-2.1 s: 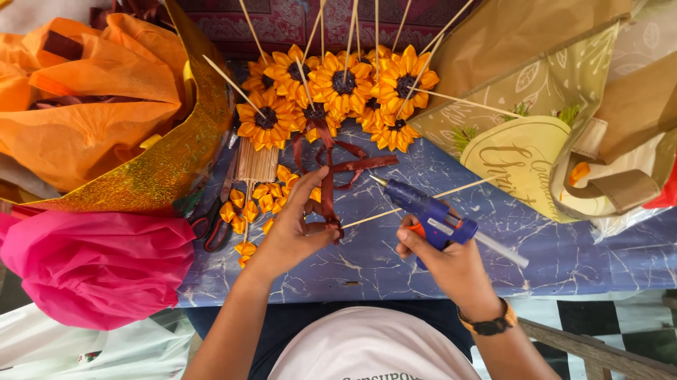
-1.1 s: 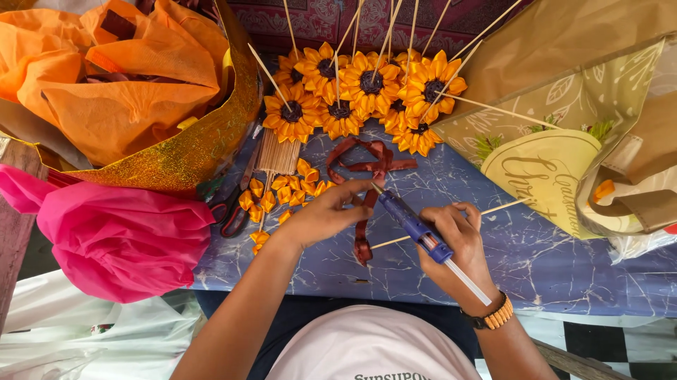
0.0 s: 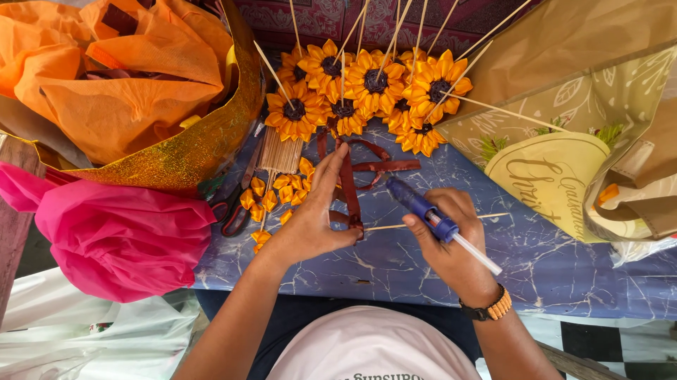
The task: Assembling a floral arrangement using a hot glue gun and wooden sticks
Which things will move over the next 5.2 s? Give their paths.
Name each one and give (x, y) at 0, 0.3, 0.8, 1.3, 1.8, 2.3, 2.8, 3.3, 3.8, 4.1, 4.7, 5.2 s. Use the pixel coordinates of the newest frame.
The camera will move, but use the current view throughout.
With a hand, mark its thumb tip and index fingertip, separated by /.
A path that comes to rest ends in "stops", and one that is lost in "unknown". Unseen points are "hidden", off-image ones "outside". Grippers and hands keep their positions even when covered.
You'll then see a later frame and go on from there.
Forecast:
blue hot glue gun: (422, 209) (406, 210) (408, 201) (412, 199) (471, 174) (403, 192) (400, 197) (409, 224) (442, 210) (472, 204) (471, 211) (471, 211)
wooden skewer with ribbon-wrapped tip: (432, 223) (439, 226) (447, 219) (443, 211) (433, 212) (424, 247) (427, 244) (429, 233) (410, 213) (364, 198) (431, 221) (440, 217)
maroon satin ribbon: (348, 177) (349, 178) (353, 179) (356, 179) (344, 176) (351, 176) (349, 174) (343, 172) (322, 166) (277, 164) (332, 176) (328, 177)
left hand: (358, 235)/(347, 145) (361, 237)/(347, 146) (369, 237)/(346, 150) (374, 233)/(344, 149) (361, 230)/(331, 145) (361, 245)/(344, 148) (359, 240)/(344, 145) (354, 231)/(334, 138) (331, 219)/(306, 128) (287, 213)/(248, 127) (350, 225)/(313, 133) (341, 214)/(318, 138)
right hand: (406, 214)/(424, 216) (394, 213)/(410, 225) (384, 216)/(391, 210) (386, 215)/(395, 208) (450, 179)/(459, 180) (391, 187)/(410, 213) (389, 192)/(409, 221) (399, 221)/(420, 247) (427, 213)/(439, 235) (459, 208)/(473, 216) (442, 260)/(440, 250) (364, 226)/(364, 223)

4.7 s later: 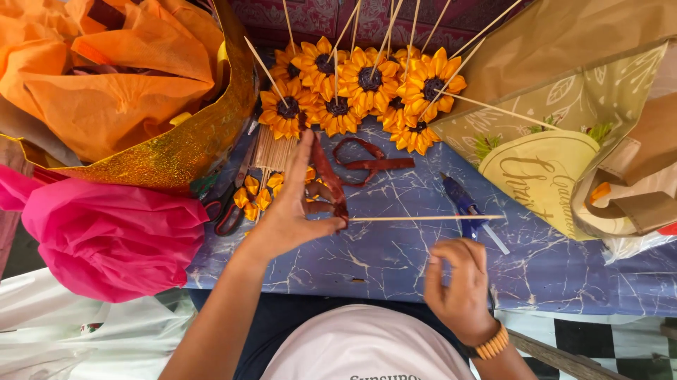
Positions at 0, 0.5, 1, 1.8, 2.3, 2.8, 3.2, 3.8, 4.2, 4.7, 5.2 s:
wooden skewer with ribbon-wrapped tip: (425, 218) (434, 215) (436, 208) (436, 191) (432, 184) (433, 164) (424, 168) (412, 164) (397, 142) (421, 178) (425, 174)
maroon satin ribbon: (327, 174) (323, 175) (334, 175) (337, 166) (324, 163) (317, 138) (317, 140) (296, 142) (268, 137) (314, 159) (330, 150)
left hand: (345, 223)/(308, 130) (336, 212)/(313, 135) (327, 216)/(331, 137) (336, 203)/(333, 127) (323, 195)/(315, 122) (315, 178)/(300, 106) (315, 176)/(306, 107) (299, 174)/(284, 108) (270, 163)/(240, 96) (298, 197)/(306, 129) (316, 188)/(329, 122)
right hand: (437, 258)/(434, 248) (359, 224)/(359, 221) (361, 213)/(359, 212) (360, 194)/(358, 196) (353, 189)/(352, 190) (347, 171)/(345, 171) (347, 176)/(347, 175) (332, 173)/(331, 174) (312, 165)/(313, 163) (344, 187)/(341, 187) (352, 178)/(350, 177)

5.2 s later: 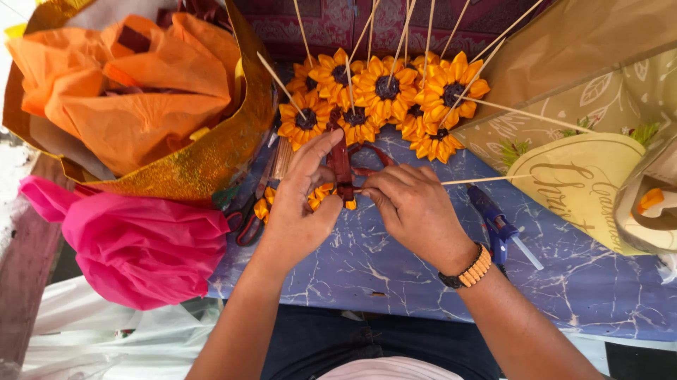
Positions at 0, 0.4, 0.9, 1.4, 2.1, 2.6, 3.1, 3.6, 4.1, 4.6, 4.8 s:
wooden skewer with ribbon-wrapped tip: (442, 184) (451, 177) (456, 182) (459, 179) (463, 178) (460, 170) (451, 161) (439, 150) (440, 163) (456, 169) (482, 154)
maroon satin ribbon: (342, 160) (355, 160) (361, 174) (357, 175) (362, 168) (360, 167) (356, 168) (336, 149) (346, 165) (356, 162) (372, 118)
left hand: (329, 199)/(340, 133) (332, 193)/(356, 131) (344, 216)/(363, 156) (360, 209)/(354, 151) (356, 199)/(366, 161) (351, 194)/(365, 163) (360, 195)/(361, 153) (325, 145)/(324, 106) (359, 191)/(348, 144) (367, 153)/(355, 110) (361, 90)/(339, 53)
right hand: (367, 189)/(365, 187) (379, 184)/(376, 183) (380, 195)/(384, 198) (378, 194)/(373, 189) (382, 191)/(377, 193) (378, 181)/(373, 182) (376, 183)/(368, 181) (362, 173)/(358, 180) (368, 182)/(363, 188) (382, 193)/(379, 198) (392, 176)/(386, 184)

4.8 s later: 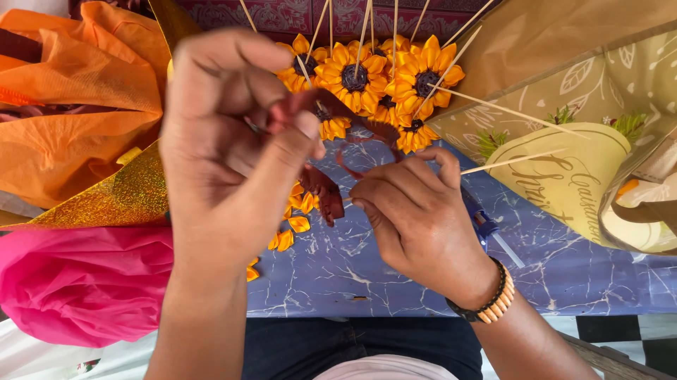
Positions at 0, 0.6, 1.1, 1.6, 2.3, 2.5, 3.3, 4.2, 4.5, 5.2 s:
wooden skewer with ribbon-wrapped tip: (460, 173) (453, 200) (445, 202) (434, 184) (428, 166) (433, 182) (421, 170) (425, 187) (425, 195) (425, 170)
maroon satin ribbon: (328, 142) (339, 168) (334, 172) (326, 164) (325, 132) (328, 146) (326, 148) (316, 154) (322, 165) (321, 148)
left hand: (312, 109)/(278, 65) (295, 170)/(300, 156) (313, 202)/(296, 177) (324, 188)/(328, 163) (329, 150)/(344, 144) (325, 167)/(333, 157) (320, 156)/(316, 154) (298, 158)/(290, 140) (312, 188)/(295, 183) (324, 160)/(331, 154)
right hand: (362, 193)/(355, 201) (377, 215)/(380, 222) (370, 219)/(369, 224) (354, 198)/(354, 204) (353, 181)/(350, 187) (356, 190)/(356, 198) (348, 191)/(348, 196) (345, 211)/(340, 211) (351, 223)/(341, 224) (348, 192)/(343, 194)

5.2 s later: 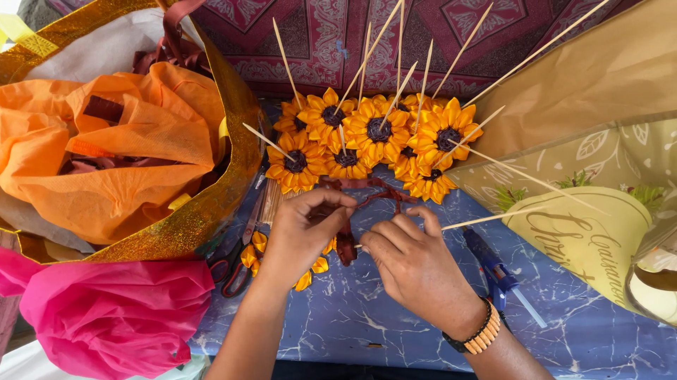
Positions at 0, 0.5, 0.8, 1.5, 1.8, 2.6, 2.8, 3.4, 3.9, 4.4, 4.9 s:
wooden skewer with ribbon-wrapped tip: (446, 228) (453, 217) (453, 221) (455, 238) (431, 280) (446, 355) (449, 353) (447, 345) (414, 257) (425, 230) (435, 239)
maroon satin ribbon: (347, 201) (337, 190) (343, 187) (357, 204) (354, 223) (376, 230) (376, 229) (377, 226) (314, 211) (318, 204) (329, 202)
left hand: (349, 212)/(357, 207) (320, 196)/(340, 183) (342, 211)/(338, 161) (366, 265)/(359, 178) (344, 290)/(363, 209) (352, 329)/(382, 236) (353, 329)/(380, 233) (353, 323)/(383, 230) (320, 279)/(296, 186) (332, 258)/(302, 170) (344, 256)/(320, 165)
right hand: (371, 245)/(367, 247) (373, 233)/(364, 237) (381, 235)/(373, 237) (386, 242)/(383, 233) (384, 193)/(380, 190) (360, 191)/(361, 188) (376, 189)/(364, 186) (387, 189)/(387, 193) (516, 232)/(520, 182) outside outside

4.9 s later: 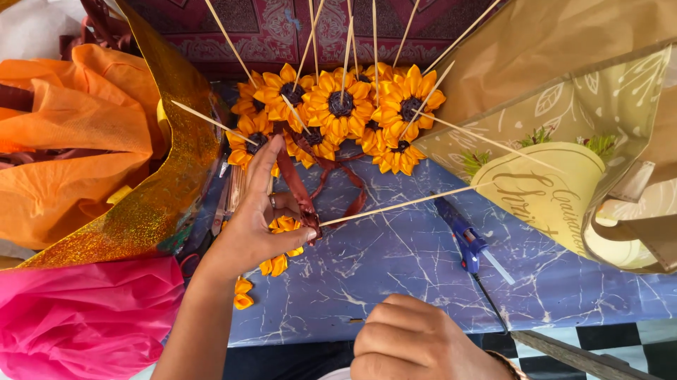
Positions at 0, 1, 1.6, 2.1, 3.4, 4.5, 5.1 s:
blue hot glue gun: (462, 232) (463, 229) (440, 255) (383, 203) (431, 215) (451, 222) (451, 222)
wooden skewer with ribbon-wrapped tip: (404, 205) (410, 193) (399, 200) (428, 235) (373, 210) (411, 216) (413, 217)
maroon satin ribbon: (293, 177) (289, 178) (298, 184) (325, 192) (291, 190) (301, 197) (297, 196)
left hand: (315, 231)/(279, 139) (316, 235)/(274, 149) (325, 236)/(284, 151) (346, 257)/(313, 163) (311, 240)/(278, 154) (333, 253)/(279, 161) (302, 235)/(283, 168)
right hand: (355, 379)/(358, 375) (470, 258)/(502, 254) (431, 271)/(433, 264) (374, 199)/(398, 223) (420, 217)/(433, 232) (349, 253)/(344, 240) (340, 240)/(340, 240)

